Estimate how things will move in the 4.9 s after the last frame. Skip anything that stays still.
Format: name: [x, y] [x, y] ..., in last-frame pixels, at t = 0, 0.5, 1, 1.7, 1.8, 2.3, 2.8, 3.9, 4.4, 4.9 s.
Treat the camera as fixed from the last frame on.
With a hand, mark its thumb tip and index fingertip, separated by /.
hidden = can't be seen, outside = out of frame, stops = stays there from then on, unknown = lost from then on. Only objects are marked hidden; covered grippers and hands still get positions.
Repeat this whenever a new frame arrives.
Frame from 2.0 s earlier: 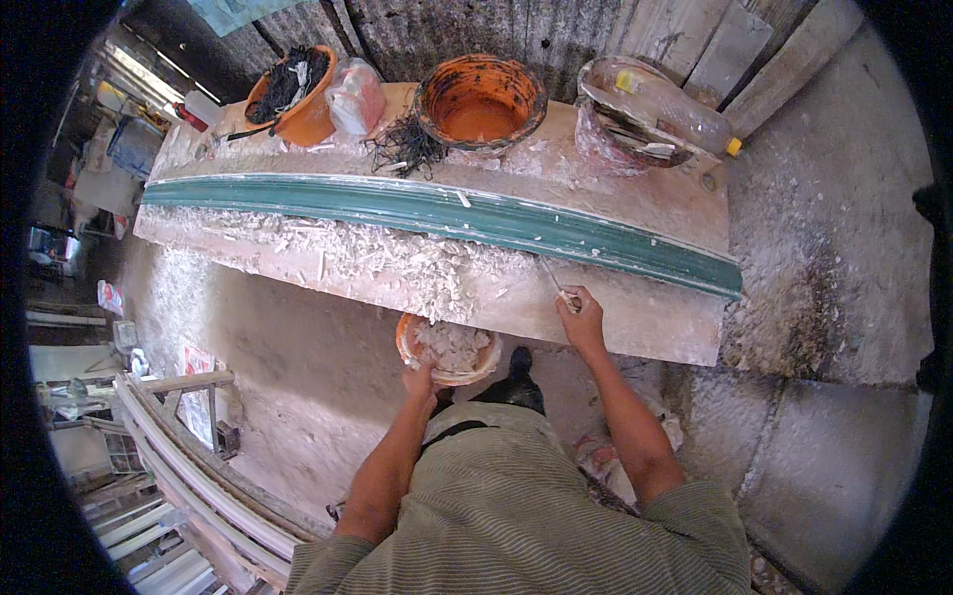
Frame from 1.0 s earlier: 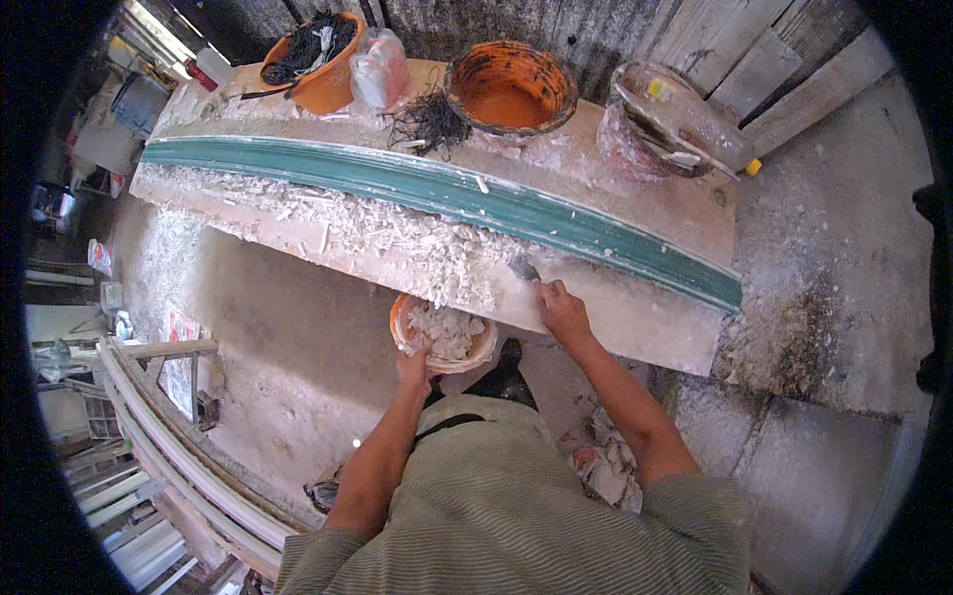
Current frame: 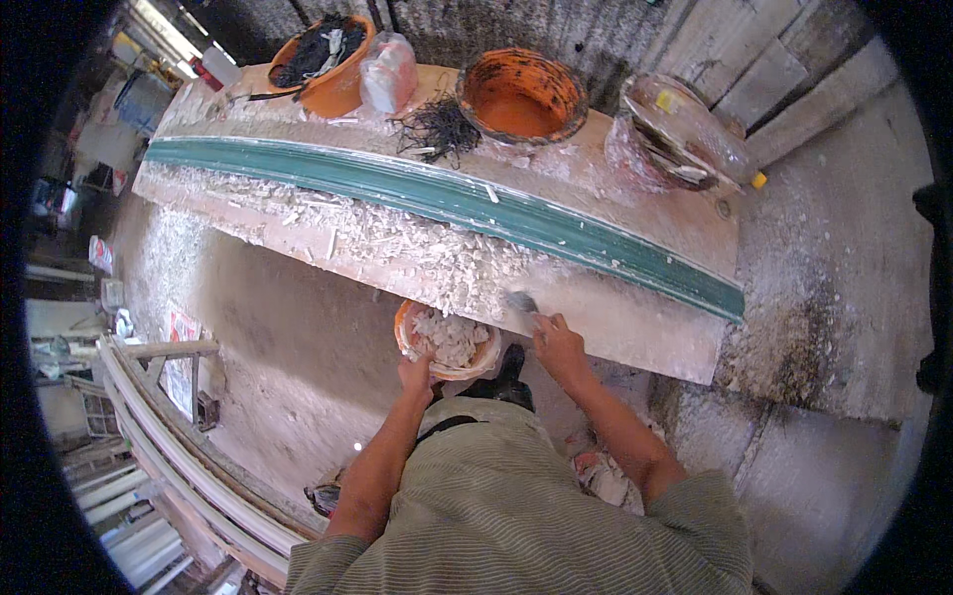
small orange plaster-coated bucket: [448, 339] [450, 341] [451, 339] [421, 326] [416, 326] [391, 316] [378, 314] [386, 316] [395, 318] [398, 325]
metal putty scraper: [527, 309] [537, 291] [545, 280] [523, 308] [506, 300] [462, 311] [419, 288] [482, 281] [518, 300] [488, 273]
left hand: [432, 354]/[423, 346] [432, 350]/[423, 341] [435, 350]/[427, 340] [406, 335]/[402, 320] [400, 333]/[396, 318] [373, 323]/[374, 315] [363, 322]/[362, 313] [369, 321]/[368, 311] [377, 328]/[374, 321] [383, 346]/[379, 342]
right hand: [535, 324]/[535, 310] [536, 314]/[540, 300] [536, 308]/[541, 300] [518, 324]/[527, 316] [495, 319]/[503, 313] [450, 319]/[461, 314] [423, 309]/[429, 302] [473, 305]/[482, 301] [534, 326]/[524, 303] [515, 295]/[504, 281]

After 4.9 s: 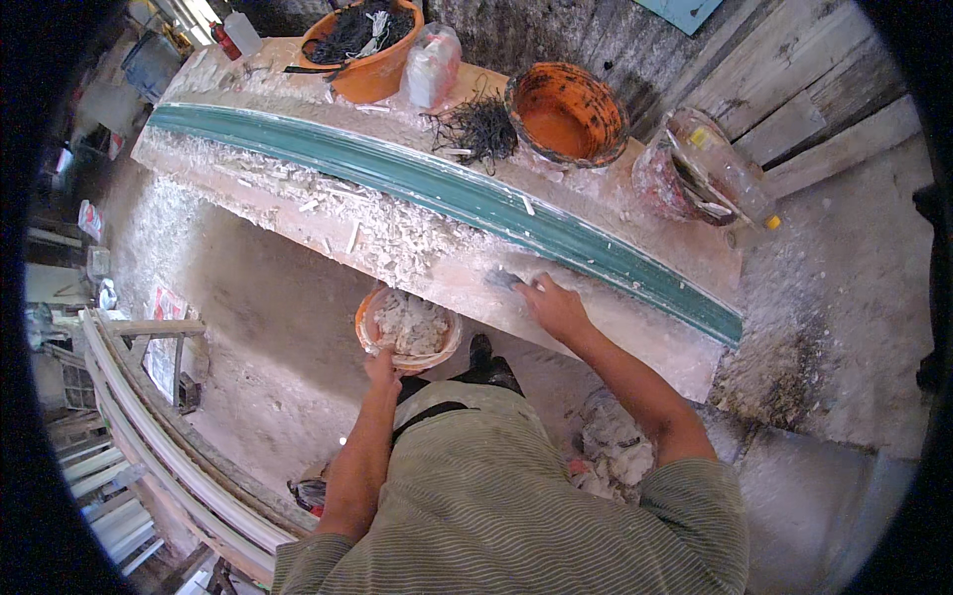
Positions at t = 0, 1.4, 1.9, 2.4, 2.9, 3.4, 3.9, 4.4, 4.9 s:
small orange plaster-coated bucket: [408, 326] [411, 323] [396, 316] [378, 307] [392, 317] [397, 319] [390, 311] [385, 303] [354, 297]
metal putty scraper: [511, 283] [475, 292] [514, 273] [499, 291] [517, 252] [508, 263] [503, 264] [472, 264] [432, 279]
left hand: [392, 346]/[386, 341] [395, 338]/[385, 331] [379, 332]/[373, 319] [360, 311]/[359, 301] [373, 322]/[368, 314] [377, 325]/[372, 315] [369, 318]/[368, 304] [359, 304]/[360, 296] [334, 300]/[336, 294]
right hand: [536, 306]/[525, 292] [494, 314]/[483, 302] [497, 290]/[508, 275] [501, 304]/[510, 302] [525, 267]/[529, 265] [514, 278]/[517, 276] [477, 283]/[484, 279] [453, 284]/[469, 280] [422, 298]/[435, 289]

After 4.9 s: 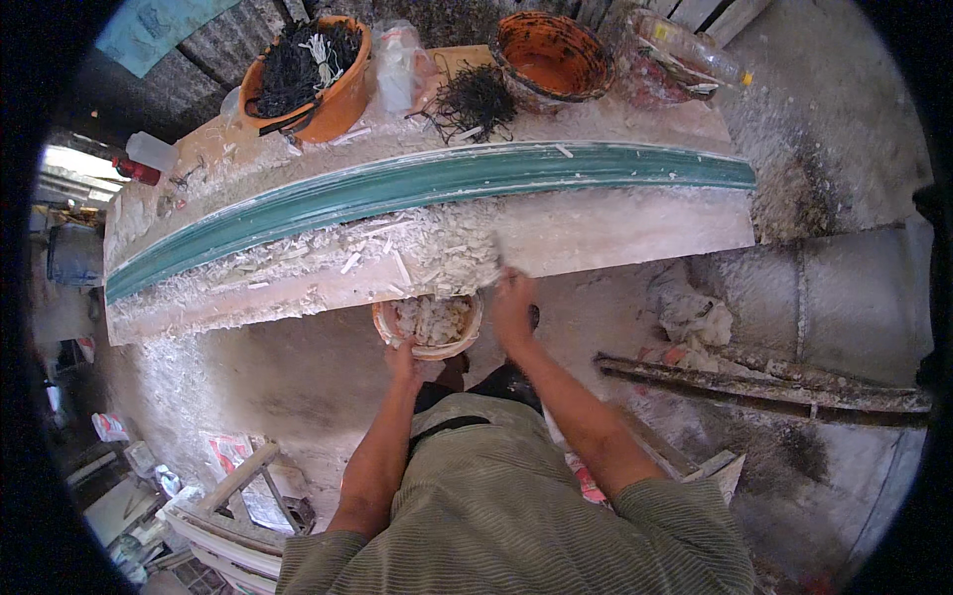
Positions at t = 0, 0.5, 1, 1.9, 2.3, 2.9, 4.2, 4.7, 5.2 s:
small orange plaster-coated bucket: [427, 323] [424, 321] [426, 326] [435, 326] [436, 325] [435, 326] [404, 320] stops
metal putty scraper: [502, 262] [497, 238] [559, 244] [542, 241] [539, 231] [481, 227] [450, 272] [469, 237] [473, 261]
left hand: [412, 337]/[407, 331] [408, 337]/[402, 331] [413, 349]/[403, 343] [428, 351]/[417, 346] [425, 350]/[417, 346] [424, 350]/[412, 343] [383, 334]/[383, 328] stops
right hand: [504, 283]/[509, 269] [508, 265]/[512, 250] [572, 256]/[562, 243] [553, 255]/[542, 242] [550, 244]/[540, 234] [505, 237]/[494, 227] [456, 290]/[461, 278] [467, 254]/[478, 245] [460, 279]/[462, 259]

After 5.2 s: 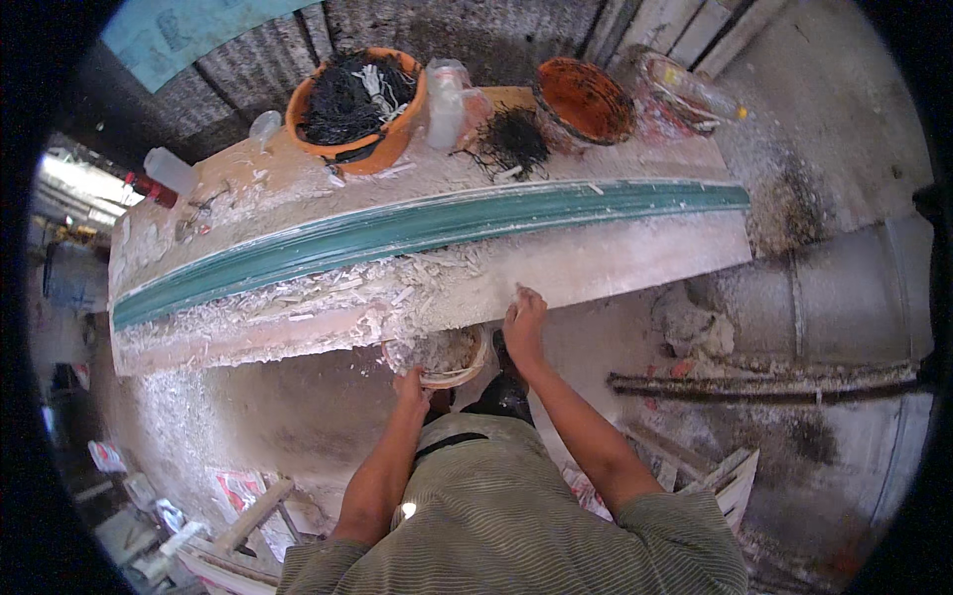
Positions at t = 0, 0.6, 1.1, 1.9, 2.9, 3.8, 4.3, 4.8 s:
small orange plaster-coated bucket: [435, 353] [427, 360] [436, 360] [432, 359] [436, 357] [424, 361] [377, 366] [378, 367]
metal putty scraper: [518, 290] [528, 285] [515, 277] [511, 262] [492, 260] [524, 283] [401, 332] [441, 309]
left hand: [421, 368]/[413, 361] [420, 381]/[409, 379] [432, 383]/[420, 383] [427, 381]/[413, 378] [429, 378]/[415, 378] [411, 379]/[404, 377] [366, 380]/[361, 372] [365, 385]/[358, 373]
right hand: [507, 307]/[508, 289] [552, 301]/[538, 291] [531, 289]/[518, 281] [536, 277]/[527, 269] [506, 273]/[500, 266] [524, 300]/[525, 286] [416, 354]/[420, 345] [435, 324]/[441, 322]

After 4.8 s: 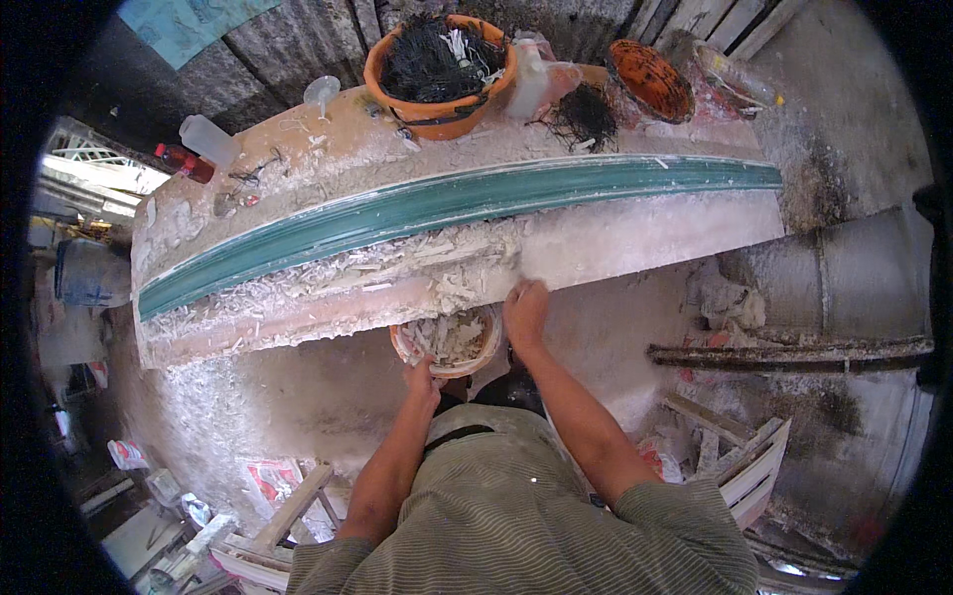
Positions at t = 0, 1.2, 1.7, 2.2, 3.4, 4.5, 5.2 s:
metal putty scraper: [520, 275] [516, 258] [493, 261] [549, 240] [566, 254] [518, 297] [522, 243]
left hand: [432, 359]/[422, 347] [437, 371]/[426, 363] [436, 365]/[428, 360] [433, 365]/[424, 360] [431, 359]/[425, 351] [440, 361]/[431, 353] [445, 366]/[435, 362]
right hand: [515, 291]/[519, 289] [541, 276]/[536, 270] [505, 271]/[504, 258] [550, 258]/[553, 246] [564, 268]/[569, 262] [522, 312]/[520, 299] [547, 251]/[530, 245]

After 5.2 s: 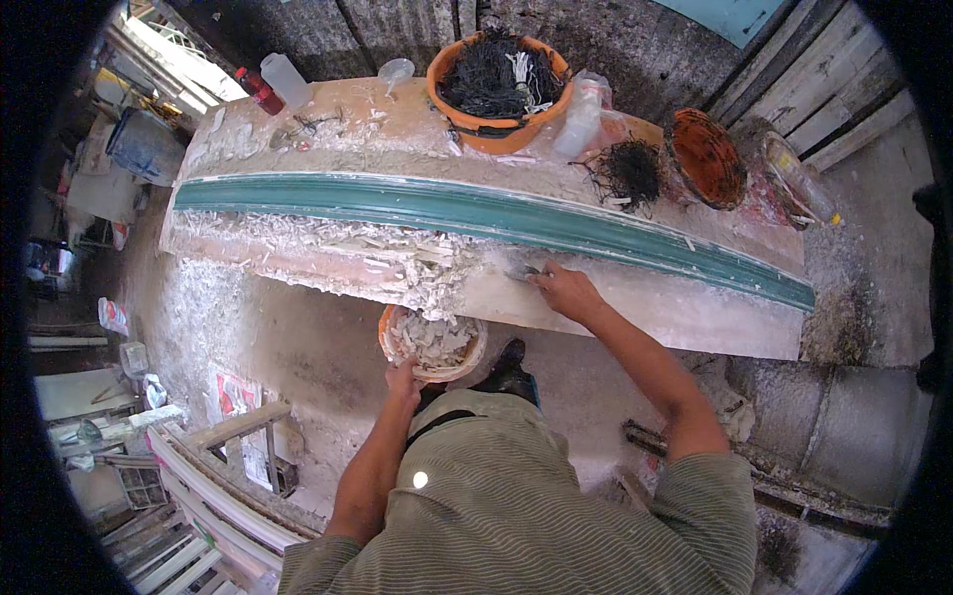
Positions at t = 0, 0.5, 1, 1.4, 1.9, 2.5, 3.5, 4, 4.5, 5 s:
small orange plaster-coated bucket: [432, 341] [435, 341] [433, 343] [423, 338] [407, 336] [410, 336] [422, 335] stops
metal putty scraper: [526, 274] [505, 273] [490, 257] [502, 283] [483, 285] [488, 292] [452, 285] [477, 295] [469, 311] [460, 301]
left hand: [416, 358]/[410, 351] [418, 358]/[412, 349] [417, 360]/[410, 352] [401, 357]/[399, 346] [388, 354]/[385, 344] [392, 353]/[387, 345] [402, 352]/[397, 344] stops
right hand: [547, 290]/[533, 278] [530, 288]/[520, 279] [501, 274]/[491, 263] [511, 298]/[508, 291] [492, 303]/[495, 298] [495, 304]/[498, 298] [466, 300]/[470, 293] [487, 303]/[490, 299] [473, 324]/[476, 319] [466, 319]/[467, 306]

